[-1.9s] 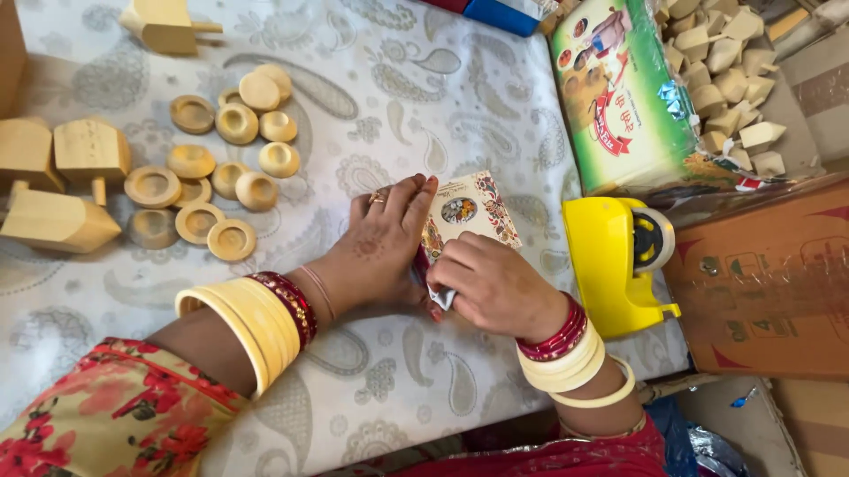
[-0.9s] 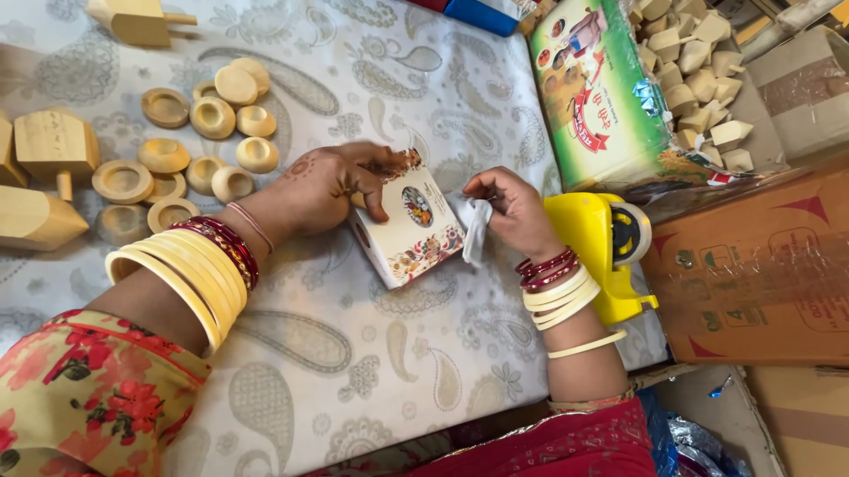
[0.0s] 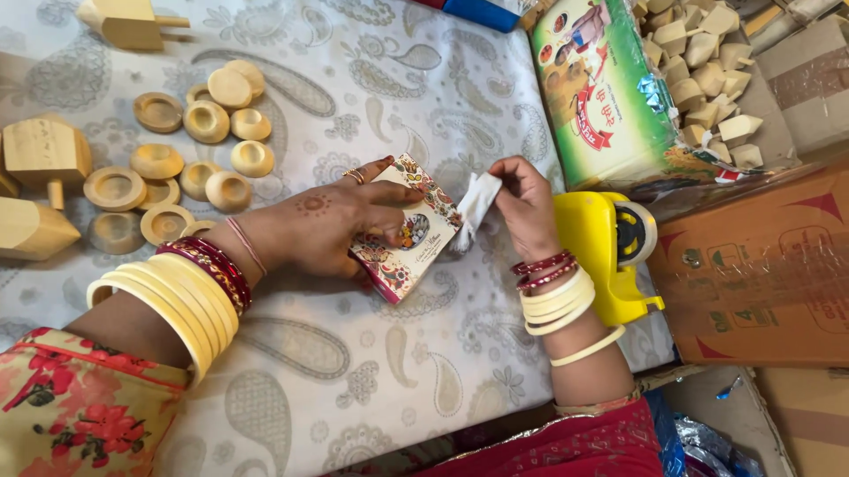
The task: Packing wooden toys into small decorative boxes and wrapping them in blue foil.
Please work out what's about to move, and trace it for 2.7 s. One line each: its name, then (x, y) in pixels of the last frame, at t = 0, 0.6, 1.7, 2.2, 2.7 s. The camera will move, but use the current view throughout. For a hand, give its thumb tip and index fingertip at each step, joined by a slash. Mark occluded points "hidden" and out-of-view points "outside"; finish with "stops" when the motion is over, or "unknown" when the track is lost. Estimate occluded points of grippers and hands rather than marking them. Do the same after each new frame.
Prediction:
small floral decorative box: (409, 232) (451, 281) (427, 229) (438, 214) (437, 217)
white wiping cloth: (475, 208) (462, 227) (455, 167) (470, 269) (515, 177)
left hand: (368, 289)/(389, 247) (410, 303)/(450, 245) (406, 269)/(398, 165) (409, 272)/(414, 189) (418, 293)/(453, 243)
right hand: (488, 188)/(489, 177) (465, 219)/(449, 172) (442, 243)/(434, 184) (491, 270)/(485, 279) (508, 189)/(521, 168)

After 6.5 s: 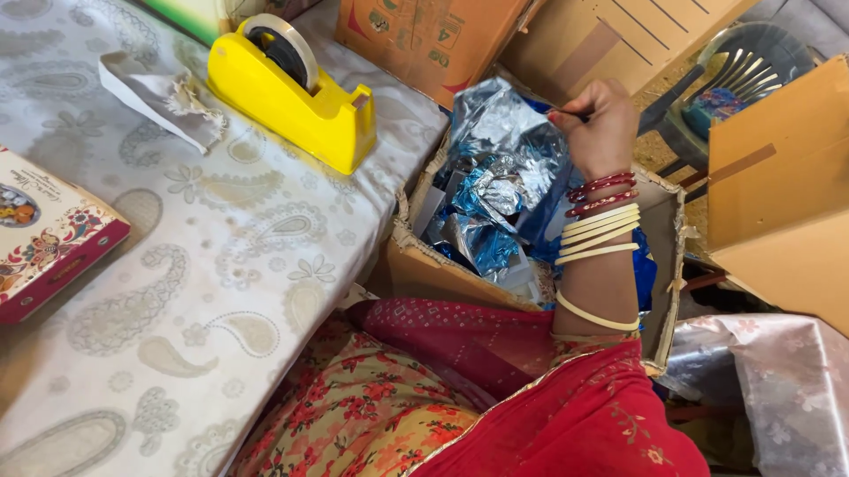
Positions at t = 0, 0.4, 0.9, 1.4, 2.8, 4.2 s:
blue and silver foil sheet: (504, 133) (535, 167) (389, 247) (301, 289) (312, 285) (237, 229)
left hand: (59, 369)/(52, 360) (156, 371)/(149, 363) (376, 363)/(359, 309) (308, 305)/(286, 296) (319, 323)/(316, 305) (61, 251)/(60, 246)
right hand: (555, 114)/(573, 115) (546, 117)/(563, 114) (380, 277)/(364, 258) (334, 287)/(333, 279) (342, 307)/(338, 276) (402, 150)/(399, 115)

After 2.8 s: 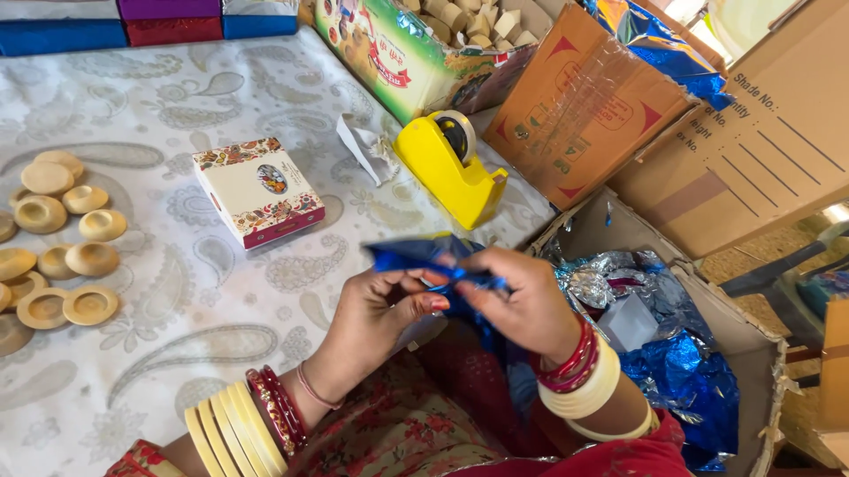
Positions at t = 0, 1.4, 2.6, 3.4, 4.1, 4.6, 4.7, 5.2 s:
blue and silver foil sheet: (444, 272) (382, 226) (218, 139) (246, 200) (290, 137) (231, 160) (242, 182) (226, 212)
left hand: (437, 301)/(440, 288) (282, 197)/(282, 193) (141, 194)/(139, 206) (222, 226)/(231, 199) (237, 221)/(193, 179) (238, 213)/(192, 176) (192, 194)/(187, 187) (77, 186)/(27, 149)
right hand: (461, 294)/(466, 271) (527, 206)/(534, 182) (287, 113)/(288, 100) (281, 158)/(272, 151) (375, 55)/(343, 40) (307, 237)/(267, 226) (311, 179)/(277, 200) (293, 121)/(283, 117)

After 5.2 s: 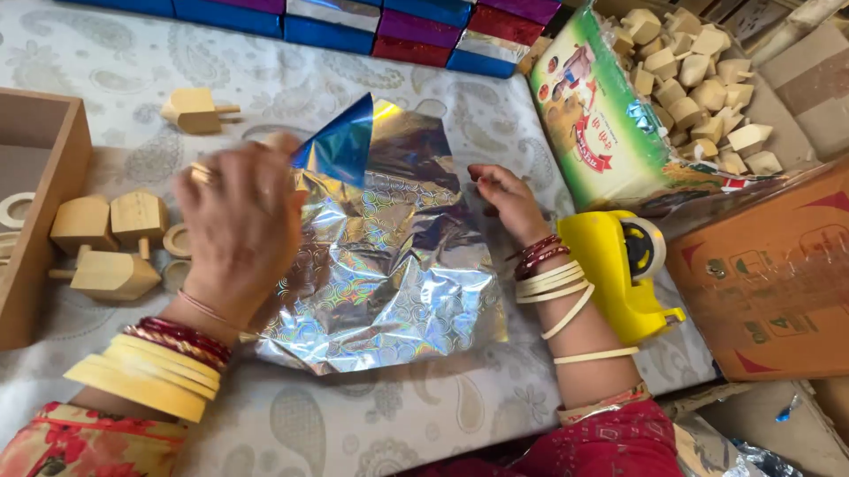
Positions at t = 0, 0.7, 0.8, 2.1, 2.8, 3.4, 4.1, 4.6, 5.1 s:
small floral decorative box: hidden hidden hidden (503, 147) (391, 214) (406, 216) (419, 233) (424, 231) (417, 228)
blue and silver foil sheet: (385, 252) (393, 256) (393, 253) (402, 239) (383, 232) (393, 217) (402, 212) (422, 217) (429, 229)
left hand: (294, 198)/(278, 160) (380, 307)/(398, 234) (382, 296)/(394, 229) (387, 342)/(410, 272) (388, 353)/(377, 306) (385, 324)/(394, 313) (387, 310)/(401, 279) (401, 286)/(378, 244) (387, 300)/(357, 217)
right hand: (479, 185)/(471, 174) (465, 201)/(461, 189) (469, 199)/(464, 190) (538, 160)/(570, 141) (403, 266)/(392, 247) (450, 239)/(443, 209) (455, 294)/(444, 232) (490, 252)/(482, 242) (497, 278)/(483, 258)

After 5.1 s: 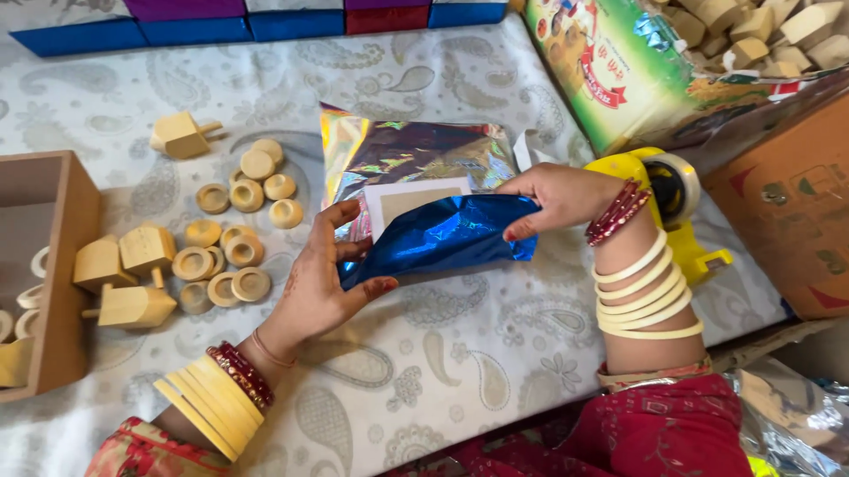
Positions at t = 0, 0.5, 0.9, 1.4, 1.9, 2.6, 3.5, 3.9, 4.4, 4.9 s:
small floral decorative box: (417, 201) (417, 220) (418, 225) (429, 238) (431, 221) (432, 219) (413, 184) (406, 217) (400, 237) (407, 233)
blue and silver foil sheet: (427, 201) (430, 209) (443, 211) (445, 231) (446, 224) (439, 214) (423, 206) (406, 233) (398, 244) (398, 251)
left hand: (393, 284)/(349, 204) (397, 287)/(372, 220) (424, 327)/(409, 253) (416, 332)/(423, 315) (419, 331)/(424, 319) (419, 331)/(408, 268) (345, 232)/(324, 234) (407, 329)/(424, 294) (422, 326)/(412, 274) (392, 273)/(379, 229)
right hand: (510, 239)/(494, 220) (508, 255)/(463, 197) (494, 180)/(455, 163) (469, 215)/(454, 183) (458, 274)/(424, 181) (479, 261)/(467, 243) (461, 220)/(472, 197) (450, 252)/(474, 223) (430, 192)/(423, 193) (444, 299)/(418, 273)

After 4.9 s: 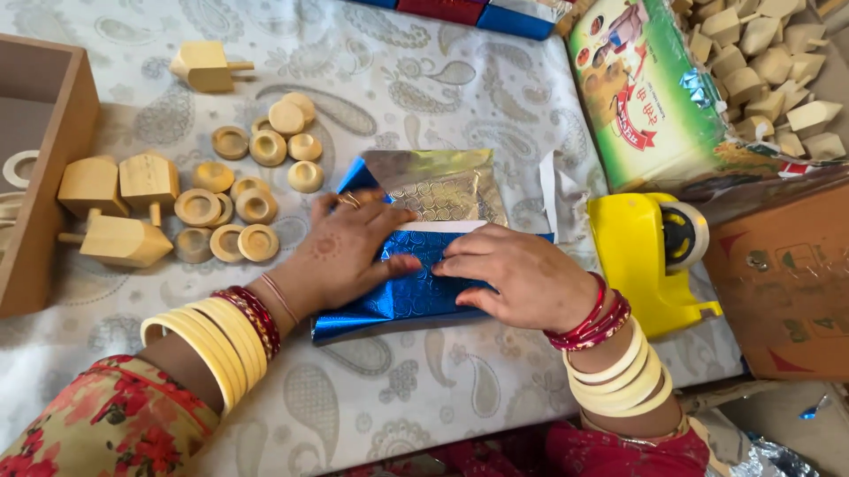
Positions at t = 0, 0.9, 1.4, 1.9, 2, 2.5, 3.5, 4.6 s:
blue and silver foil sheet: (424, 245) (408, 245) (414, 246) (408, 249) (409, 255) (427, 268) (443, 259) (446, 267)
left hand: (412, 266)/(407, 219) (300, 150)/(305, 133) (409, 181)/(392, 134) (419, 175)/(404, 160) (433, 183)/(417, 175) (420, 227)/(420, 226) (423, 236)/(425, 185) (403, 244)/(413, 246)
right hand: (462, 303)/(443, 271) (462, 312)/(437, 277) (464, 316)/(434, 270) (469, 319)/(430, 262) (468, 320)/(429, 261) (463, 318)/(429, 263) (467, 225)/(477, 186) (521, 251)/(494, 238)

